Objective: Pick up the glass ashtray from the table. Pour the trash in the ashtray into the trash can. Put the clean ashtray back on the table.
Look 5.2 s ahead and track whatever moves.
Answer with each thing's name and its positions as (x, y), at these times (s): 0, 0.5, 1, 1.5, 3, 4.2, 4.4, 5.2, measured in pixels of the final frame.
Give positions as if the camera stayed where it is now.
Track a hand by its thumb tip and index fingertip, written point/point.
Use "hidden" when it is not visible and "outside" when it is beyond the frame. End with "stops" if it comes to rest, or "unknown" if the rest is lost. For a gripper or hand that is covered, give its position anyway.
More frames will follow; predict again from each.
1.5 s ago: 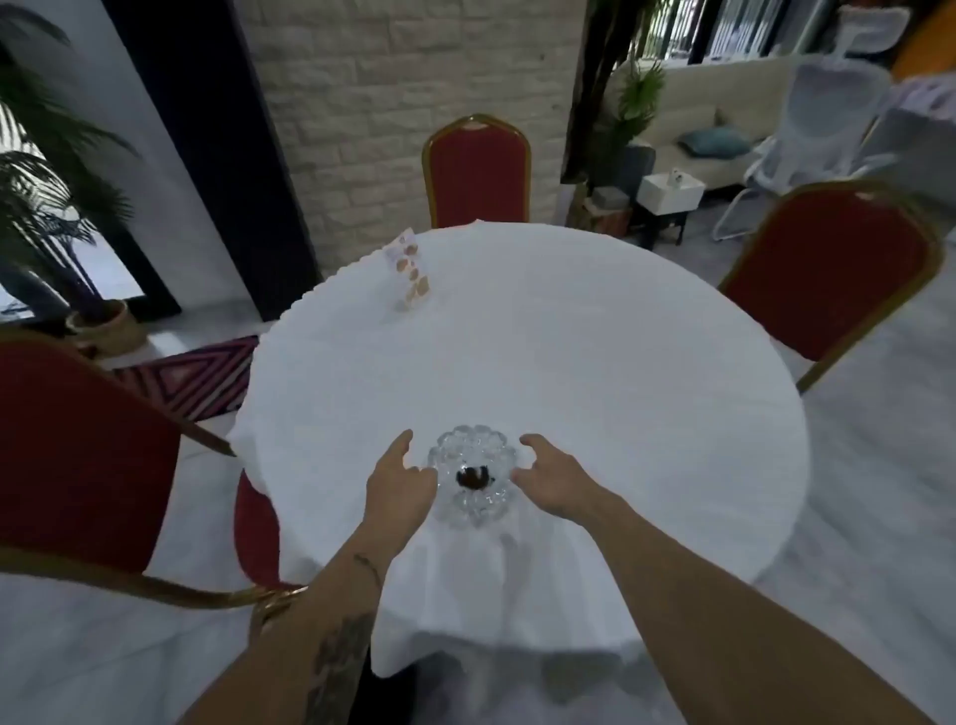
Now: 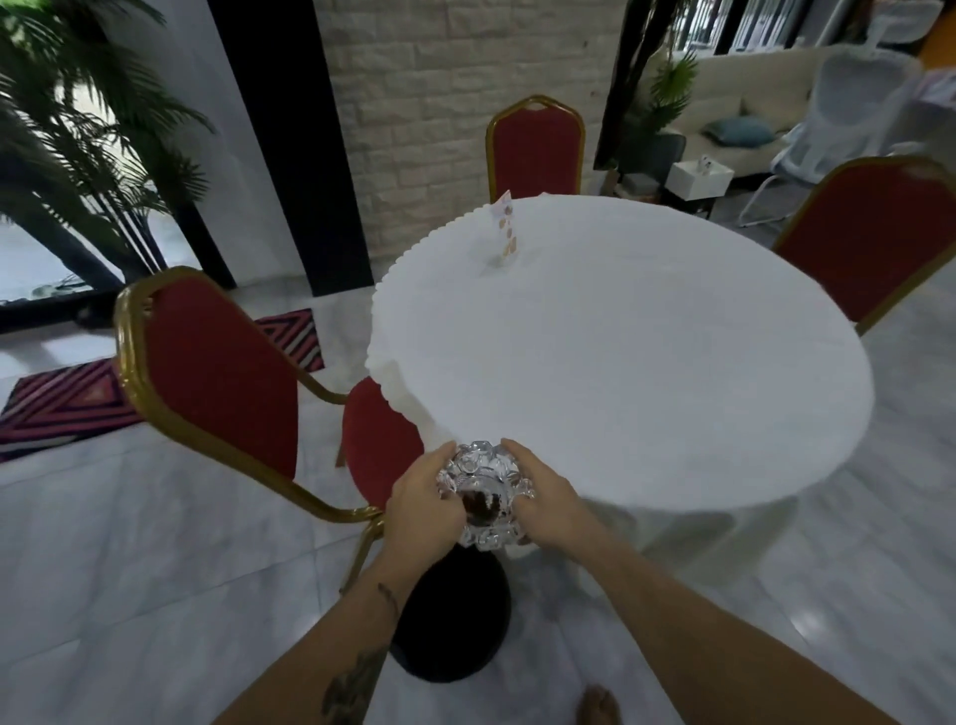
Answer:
clear glass ashtray: (484, 493) (440, 569) (442, 593) (450, 591) (438, 603) (434, 582) (432, 582) (432, 604)
left hand: (454, 494)/(455, 443) (401, 576)/(411, 523) (421, 595)/(419, 556) (430, 593)/(430, 561) (413, 614)/(430, 594) (412, 592)/(427, 579) (410, 593)/(426, 578) (409, 595)/(410, 571)
right hand: (522, 498)/(501, 440) (463, 568)/(456, 515) (450, 581)/(444, 566) (466, 589)/(458, 576) (470, 601)/(440, 583) (465, 575)/(436, 567) (464, 577)/(434, 567) (454, 590)/(442, 561)

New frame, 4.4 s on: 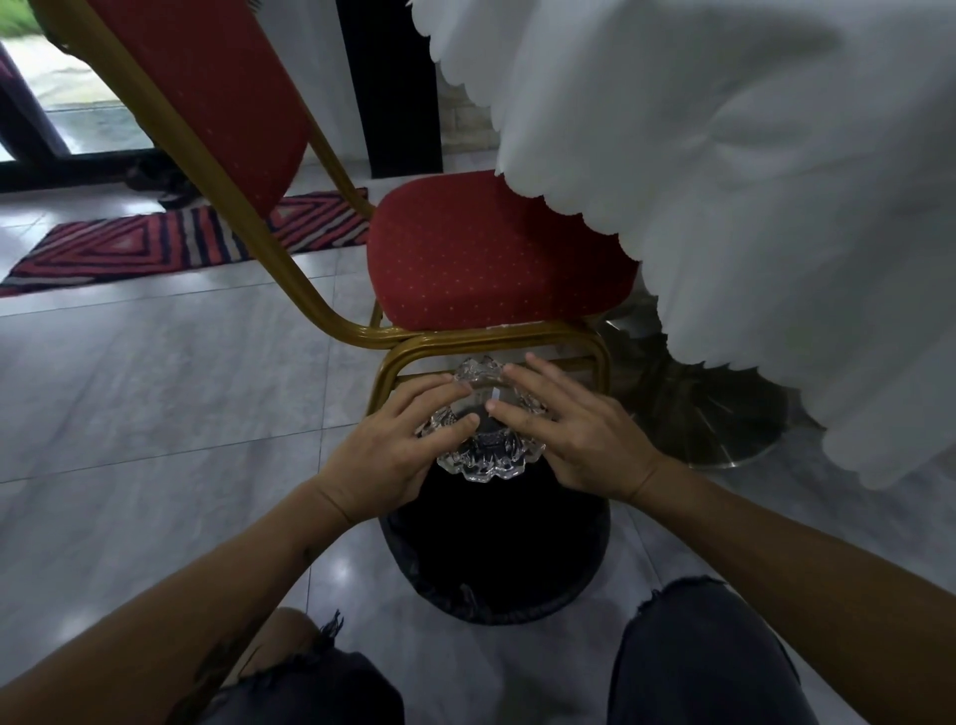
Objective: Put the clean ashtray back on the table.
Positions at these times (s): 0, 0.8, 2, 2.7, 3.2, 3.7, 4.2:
clear glass ashtray: (485, 422) (479, 471) hidden outside outside outside outside
left hand: (440, 434)/(474, 408) (439, 446)/(445, 407) unknown
right hand: (546, 429)/(492, 393) (522, 458)/(505, 403) unknown

